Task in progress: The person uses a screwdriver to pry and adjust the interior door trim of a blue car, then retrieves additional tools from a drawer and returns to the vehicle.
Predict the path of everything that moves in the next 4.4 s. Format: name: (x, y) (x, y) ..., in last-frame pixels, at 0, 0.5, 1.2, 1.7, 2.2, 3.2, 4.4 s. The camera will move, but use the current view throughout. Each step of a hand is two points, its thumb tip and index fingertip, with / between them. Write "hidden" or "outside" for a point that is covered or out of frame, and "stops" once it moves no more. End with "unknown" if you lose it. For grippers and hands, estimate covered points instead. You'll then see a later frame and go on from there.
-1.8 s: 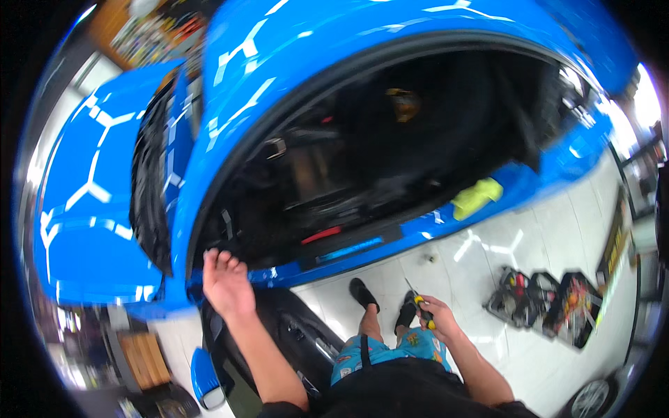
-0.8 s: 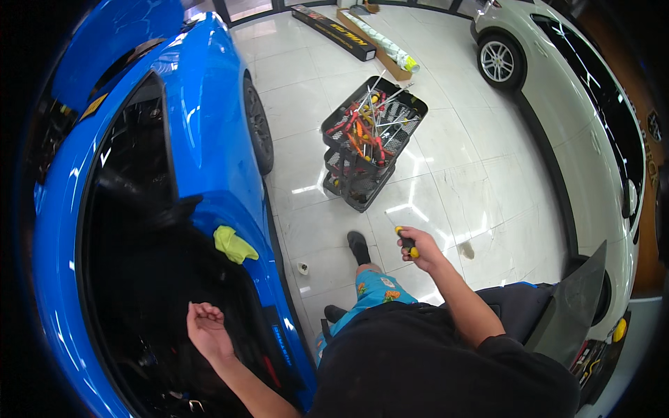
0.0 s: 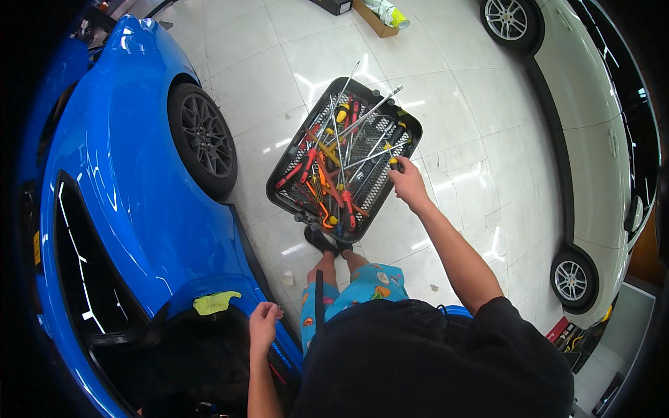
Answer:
yellow and black screwdriver: (393, 160) (365, 142) stops
black rolling tool cart: (344, 157) (344, 157) (345, 160) (343, 160) (342, 158) (345, 149) (355, 143)
left hand: (276, 306)/(278, 308) (275, 259)/(276, 261) (320, 197)/(313, 196) (320, 208)/(312, 209) (354, 229)/(334, 214) (352, 223)/(334, 214) (370, 108)/(365, 108)
right hand: (389, 172)/(394, 161) (369, 144)/(385, 137) (356, 202)/(354, 197) (358, 215)/(352, 205) (396, 194)/(388, 173) (403, 189)/(388, 177) (459, 69)/(453, 73)

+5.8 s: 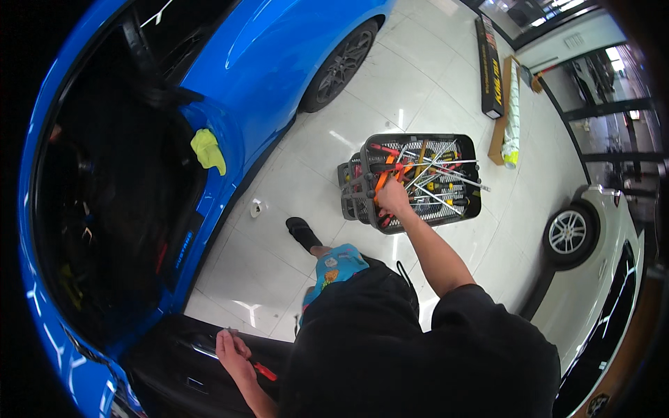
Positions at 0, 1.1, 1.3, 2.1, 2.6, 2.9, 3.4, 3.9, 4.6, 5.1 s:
yellow and black screwdriver: (447, 189) (447, 189) (455, 203) (451, 199) (202, 252) (125, 322) (101, 310) (78, 302) (74, 292) (69, 286)
black rolling tool cart: (420, 182) (287, 220) stops
red-handled trim pry tool: (258, 367) (189, 331) (195, 335) (187, 319) (180, 303) (138, 328) (117, 312) (100, 310) (92, 314) (87, 308)
left hand: (222, 331)/(231, 332) (189, 280)/(195, 289) (203, 285)/(208, 294) (203, 279)/(207, 282) (135, 290)/(141, 287) (103, 314)/(108, 310) (74, 324)/(75, 308) (66, 330)/(65, 320) (59, 328)/(56, 311) (60, 324)/(58, 314)
right hand: (382, 189)/(387, 186) (441, 209)/(437, 206) (446, 216)/(449, 219) (457, 190)/(450, 188) (233, 244)/(214, 236) (154, 321)/(148, 310) (120, 310)/(121, 304) (99, 313)/(99, 311) (91, 315)/(88, 314) (85, 310)/(83, 308)

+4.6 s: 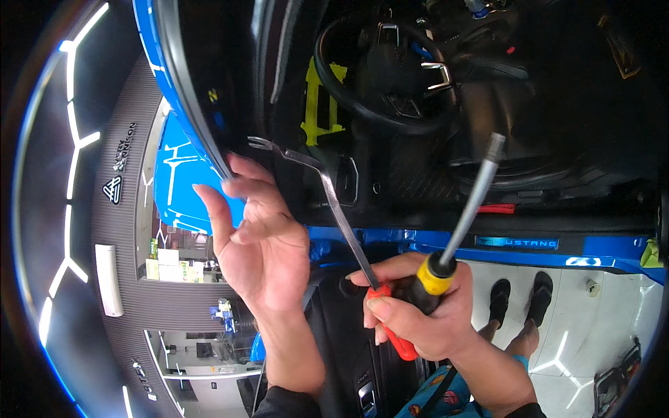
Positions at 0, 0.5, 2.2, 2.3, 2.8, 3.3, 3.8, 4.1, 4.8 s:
yellow and black screwdriver: (436, 274) (459, 269) (368, 282) (360, 275) (355, 257) (364, 226) (396, 246) (332, 354) (297, 264)
red-handled trim pry tool: (378, 292) (389, 290) (340, 290) (333, 283) (331, 272) (345, 254) (339, 261) (356, 253) (347, 256)
left hand: (201, 191)/(226, 153) (215, 183)/(225, 173) (259, 208)/(224, 193) (260, 206)/(227, 191) (258, 206)/(224, 190) (255, 206)/(221, 191) (308, 233)/(348, 232) (316, 227)/(357, 240) (311, 234)/(368, 231)
right hand: (377, 304)/(364, 281) (384, 305)/(369, 275) (335, 298)/(330, 284) (325, 292)/(327, 280) (329, 278)/(320, 268) (338, 258)/(342, 259) (365, 257)/(378, 242) (331, 371)/(330, 325) (319, 277)/(291, 278)

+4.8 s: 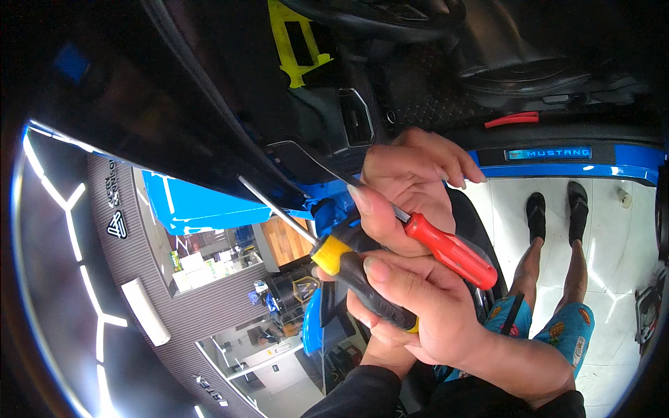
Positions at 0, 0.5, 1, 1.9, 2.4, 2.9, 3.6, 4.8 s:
yellow and black screwdriver: (334, 256) (335, 253) (326, 258) (552, 65) (574, 69) (575, 90) (436, 259) (344, 222)
red-handled trim pry tool: (415, 224) (417, 227) (412, 233) (391, 252) (385, 246) (392, 251) (361, 192) (358, 186)
left hand: (345, 205)/(434, 174) (338, 212)/(440, 166) (342, 208)/(446, 168) (371, 230)/(395, 131) (298, 221)/(390, 186) (318, 241)/(425, 203) (348, 202)/(392, 222) (346, 210)/(369, 193)
right hand: (375, 266)/(331, 273) (360, 273)/(341, 255) (342, 290)/(315, 286) (363, 303)/(269, 288) (581, 74)/(587, 75) (576, 91)/(568, 84) (445, 317)/(414, 234) (346, 262)/(355, 223)

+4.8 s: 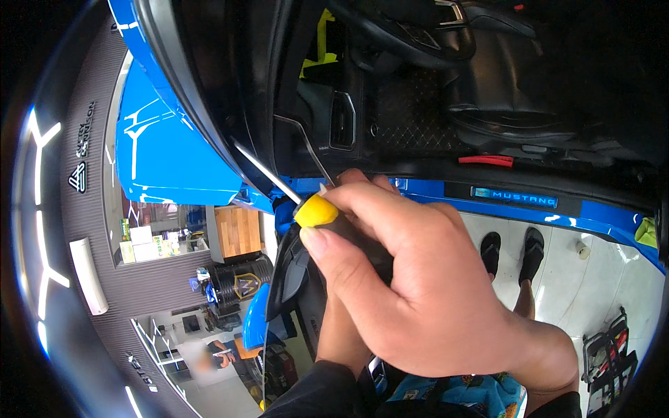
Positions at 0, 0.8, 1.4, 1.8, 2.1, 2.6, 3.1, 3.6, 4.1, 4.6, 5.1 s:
yellow and black screwdriver: (317, 213) (317, 229) (310, 226) (309, 233) (322, 223) (425, 163) (444, 106) (438, 107) (448, 126) (446, 147) (443, 156)
red-handled trim pry tool: (332, 185) (345, 195) (336, 192) (335, 195) (337, 194) hidden hidden hidden hidden hidden (390, 293)
left hand: (315, 206)/(342, 193) (326, 206)/(354, 194) (328, 214)/(353, 202) (328, 217)/(353, 207) (332, 214)/(358, 208) (367, 195)/(356, 185) (393, 182)/(372, 170) (386, 181)/(375, 170) (402, 174)/(391, 140) (405, 177)/(390, 164) (399, 180)/(395, 166)
right hand: (323, 246)/(334, 213) (315, 262)/(328, 214) (310, 255)/(336, 204) (340, 244)/(331, 227) (323, 254)/(353, 220) (406, 186)/(405, 182) (449, 124)/(430, 124) (473, 174)/(451, 211) (445, 214)/(462, 205) (433, 241)/(463, 210) (456, 220)/(437, 249)

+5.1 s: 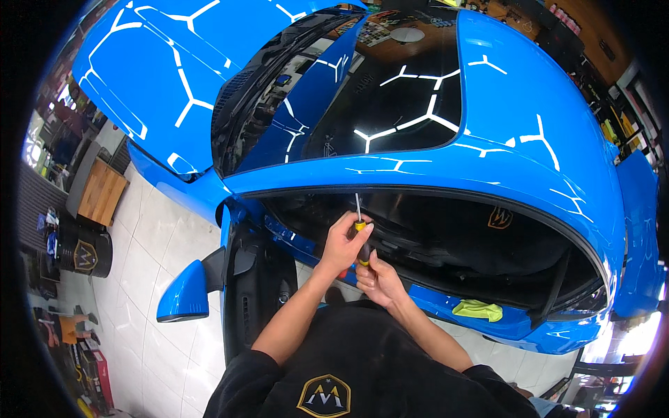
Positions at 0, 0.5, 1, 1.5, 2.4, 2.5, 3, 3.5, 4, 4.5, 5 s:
red-handled trim pry tool: (344, 272) (345, 272) (345, 269) (345, 267) (355, 265) (355, 265) (352, 265) (356, 259) (352, 267) (337, 252) (338, 266)
left hand: (370, 228)/(368, 224) (372, 227)/(371, 221) (373, 224)/(374, 218) (373, 221)/(362, 216) (381, 220)/(366, 219) (379, 220)/(366, 218) (375, 216)/(366, 214) (380, 214)/(368, 217) (375, 209)/(371, 206) (346, 194)/(351, 196) (343, 200)/(344, 188)
right hand: (376, 250)/(361, 260) (371, 250)/(364, 256) (378, 245)/(367, 252) (360, 250)/(376, 248) (383, 240)/(375, 252) (384, 242)/(382, 251) (374, 247)/(372, 241) (377, 243)/(374, 241) (380, 244)/(374, 242) (371, 236)/(358, 241) (345, 246)/(363, 242)

